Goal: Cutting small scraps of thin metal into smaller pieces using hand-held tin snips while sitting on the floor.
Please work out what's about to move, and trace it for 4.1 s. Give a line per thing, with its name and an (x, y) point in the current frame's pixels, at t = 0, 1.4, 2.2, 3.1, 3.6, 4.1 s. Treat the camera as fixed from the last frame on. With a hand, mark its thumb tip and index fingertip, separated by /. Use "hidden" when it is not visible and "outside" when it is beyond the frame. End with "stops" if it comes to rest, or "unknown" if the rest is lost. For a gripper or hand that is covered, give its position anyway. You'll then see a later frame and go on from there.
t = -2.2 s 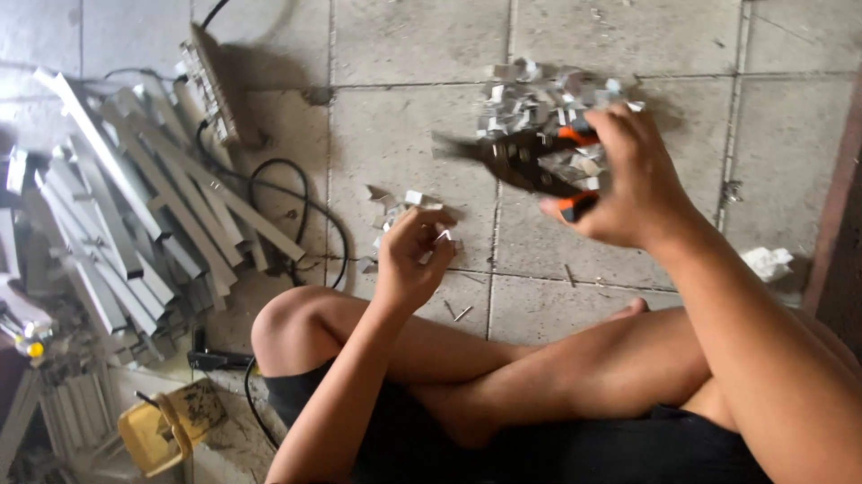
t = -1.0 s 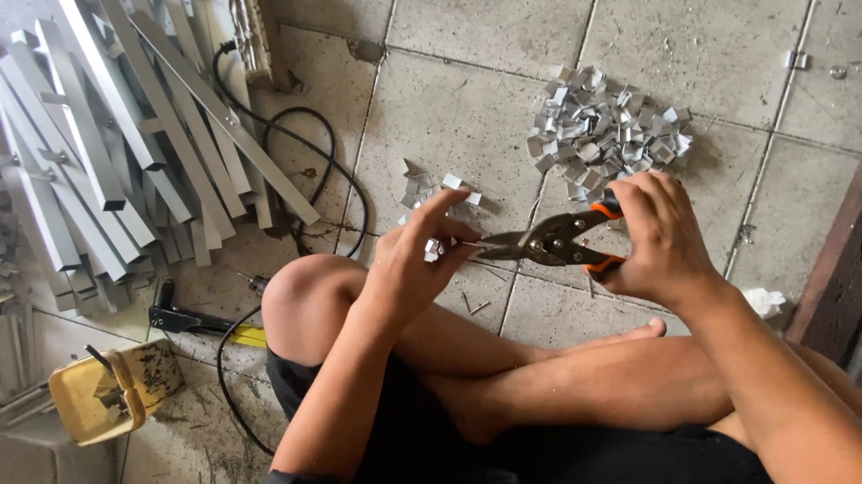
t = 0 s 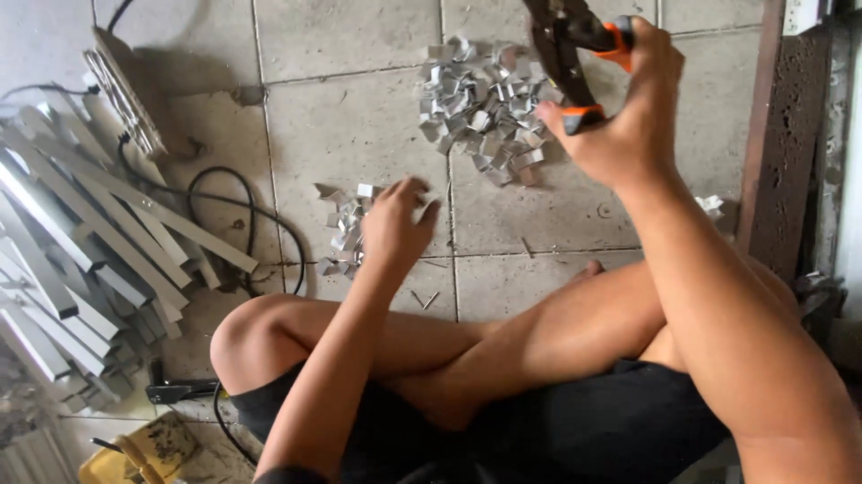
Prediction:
orange-handled tin snips: (568, 40) (451, 201) (446, 222) (456, 228) (510, 91) (605, 58)
small bent metal scrap: hidden (343, 217) (337, 229) (334, 240) (357, 230) hidden
left hand: (430, 208)/(422, 188) (345, 213)/(316, 226) (335, 229)/(308, 243) (339, 241)/(302, 251) (362, 237)/(357, 212) (472, 191)/(479, 173)
right hand: (547, 99)/(600, 31) (488, 215)/(477, 145) (478, 234)/(465, 182) (497, 228)/(477, 189) (533, 91)/(556, 47) (575, 107)/(603, 79)

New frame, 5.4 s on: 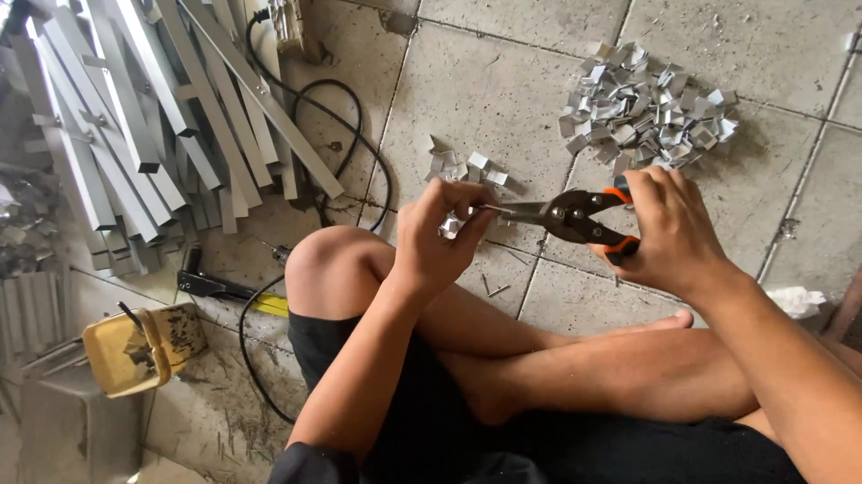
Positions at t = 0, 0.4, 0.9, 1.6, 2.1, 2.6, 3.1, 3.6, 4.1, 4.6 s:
orange-handled tin snips: (571, 216) (575, 217) (567, 230) (557, 236) (561, 221) outside (823, 150) (576, 227) (553, 222) (637, 153)
small bent metal scrap: (490, 207) (494, 215) (500, 231) (498, 238) (493, 223) hidden hidden hidden hidden hidden
small bent metal scrap: hidden hidden hidden hidden hidden hidden (590, 250) (500, 224) (462, 210) hidden
left hand: (491, 214)/(462, 215) (499, 216)/(459, 237) (502, 227)/(458, 254) (502, 232)/(458, 258) (508, 219)/(473, 233) (555, 231)/(555, 214) (584, 249)/(592, 242) (499, 231)/(499, 180) (466, 213)/(464, 164) (462, 209)/(465, 190)
right hand: (595, 247)/(623, 180) (606, 235)/(616, 192) (597, 243)/(602, 207) (590, 248)/(594, 198) (592, 226)/(624, 201) (834, 153)/outside (759, 194)/(854, 176) (627, 263)/(640, 198) (611, 244)/(608, 198) (637, 189)/(669, 158)

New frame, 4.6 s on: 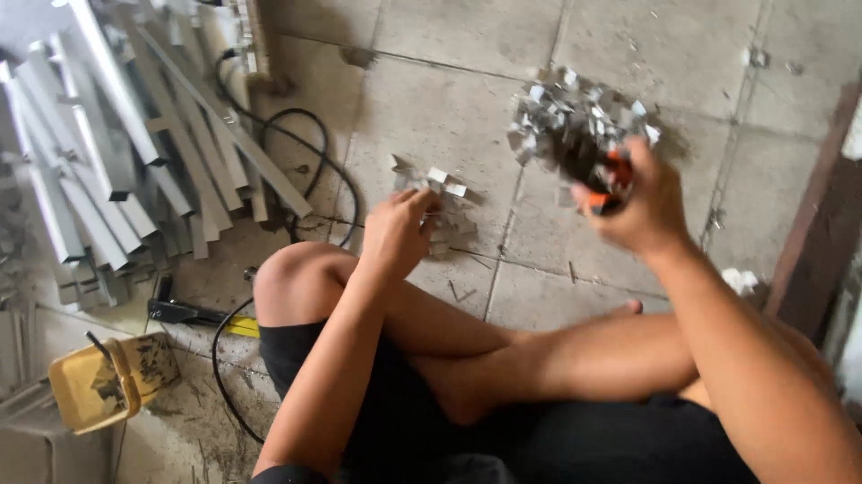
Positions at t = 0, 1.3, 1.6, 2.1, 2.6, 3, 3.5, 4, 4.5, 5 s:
orange-handled tin snips: (585, 159) (549, 207) (518, 234) (523, 227) (515, 223) (665, 122) (632, 129) (560, 185) (524, 230) (519, 233)
small bent metal scrap: hidden (473, 232) (444, 239) (429, 242) (433, 242) hidden hidden hidden hidden hidden
small bent metal scrap: hidden hidden hidden hidden hidden hidden (482, 165) (462, 209) (429, 230) (421, 236)
left hand: (434, 221)/(435, 203) (470, 234)/(466, 194) (444, 240)/(425, 194) (433, 242)/(411, 192) (437, 248)/(414, 193) (454, 221)/(454, 215) (497, 166)/(492, 160) (462, 218)/(456, 185) (433, 235)/(418, 199) (425, 238)/(410, 195)
right hand: (589, 191)/(612, 161) (574, 251)/(596, 186) (553, 265)/(565, 201) (553, 225)/(567, 197) (543, 218)/(571, 194) (646, 160)/(695, 139) (637, 172)/(675, 149) (597, 222)/(620, 164) (552, 259)/(566, 191) (560, 240)/(557, 206)

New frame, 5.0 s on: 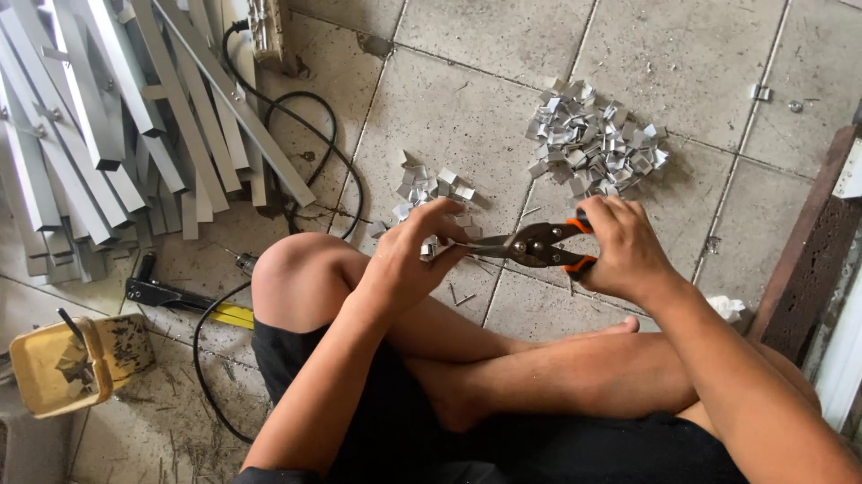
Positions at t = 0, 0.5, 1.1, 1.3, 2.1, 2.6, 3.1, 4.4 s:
orange-handled tin snips: (539, 245) (531, 244) (561, 203) (715, 151) (624, 191) (536, 250) (544, 254) (665, 163)
small bent metal scrap: hidden hidden hidden hidden (537, 222) (487, 238) (489, 244) hidden
left hand: (463, 246)/(459, 201) (467, 244)/(453, 194) (448, 249)/(448, 223) (451, 256)/(447, 218) (525, 226)/(527, 214) (482, 237)/(479, 228) (486, 240)/(484, 237) (534, 198)/(530, 185)
right hand: (579, 256)/(581, 222) (572, 253)/(574, 223) (585, 222)/(610, 194) (675, 191)/(735, 169) (621, 247)/(680, 170) (577, 281)/(591, 236) (573, 277)/(585, 238) (669, 199)/(743, 166)

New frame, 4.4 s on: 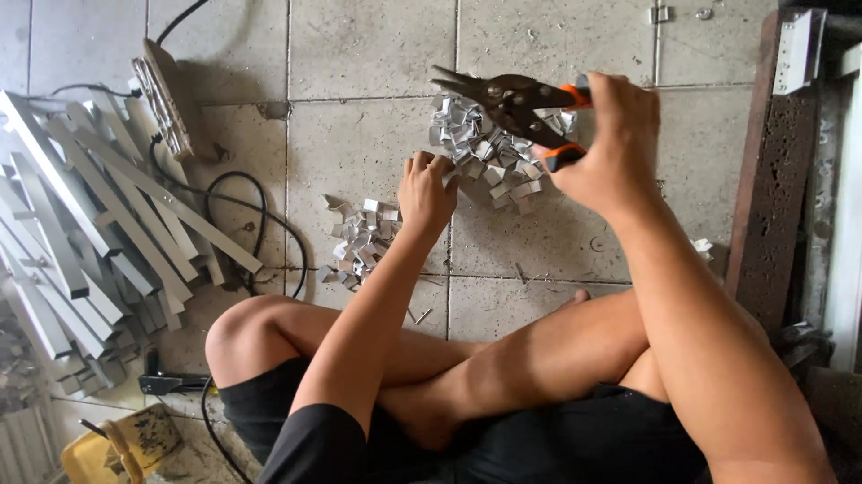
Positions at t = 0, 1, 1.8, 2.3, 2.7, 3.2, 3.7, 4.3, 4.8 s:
orange-handled tin snips: (517, 106) (446, 221) (456, 216) (524, 101) (522, 98) (501, 117) (446, 226) stops
small bent metal scrap: (448, 175) (358, 235) (355, 241) hidden hidden hidden hidden hidden hidden
small bent metal scrap: hidden hidden hidden hidden (418, 140) (407, 190) (353, 227) (352, 232) (364, 246)
left hand: (456, 177)/(448, 166) (358, 236)/(332, 237) (356, 244)/(328, 236) (399, 234)/(389, 212) (429, 140)/(422, 140) (401, 183)/(408, 169) (355, 230)/(343, 226) (355, 229)/(347, 224) (364, 241)/(356, 233)
right hand: (543, 136)/(578, 82) (472, 243)/(467, 168) (492, 204)/(482, 186) (527, 144)/(557, 110) (525, 143)/(561, 105) (517, 161)/(546, 112) (474, 255)/(476, 193) (474, 239)/(468, 192) (475, 206)/(473, 194)

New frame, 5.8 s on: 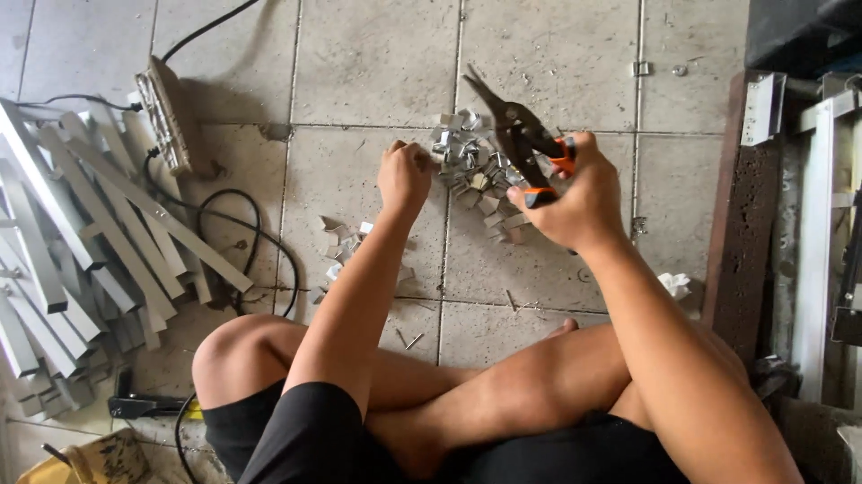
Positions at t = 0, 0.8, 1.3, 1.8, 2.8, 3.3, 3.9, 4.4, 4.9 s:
orange-handled tin snips: (521, 138) (500, 156) (481, 177) (460, 246) (458, 249) (572, 119) (495, 159) (453, 248) (459, 251)
small bent metal scrap: hidden hidden (409, 212) (375, 241) (370, 263) hidden hidden hidden hidden
small bent metal scrap: hidden hidden hidden hidden hidden hidden (449, 247) (374, 257) (374, 258)
left hand: (431, 164)/(425, 159) (437, 156)/(437, 153) (412, 218)/(397, 211) (371, 248)/(350, 232) (374, 268)/(362, 261) (446, 234)/(443, 220) (446, 255)/(455, 241) (381, 256)/(374, 251) (374, 253)/(371, 251)
right hand: (518, 187)/(555, 153) (508, 194)/(542, 162) (518, 221)/(534, 172) (480, 292)/(493, 219) (495, 241)/(491, 227) (556, 136)/(576, 107) (514, 201)/(540, 150) (497, 268)/(492, 195) (521, 253)/(493, 200)

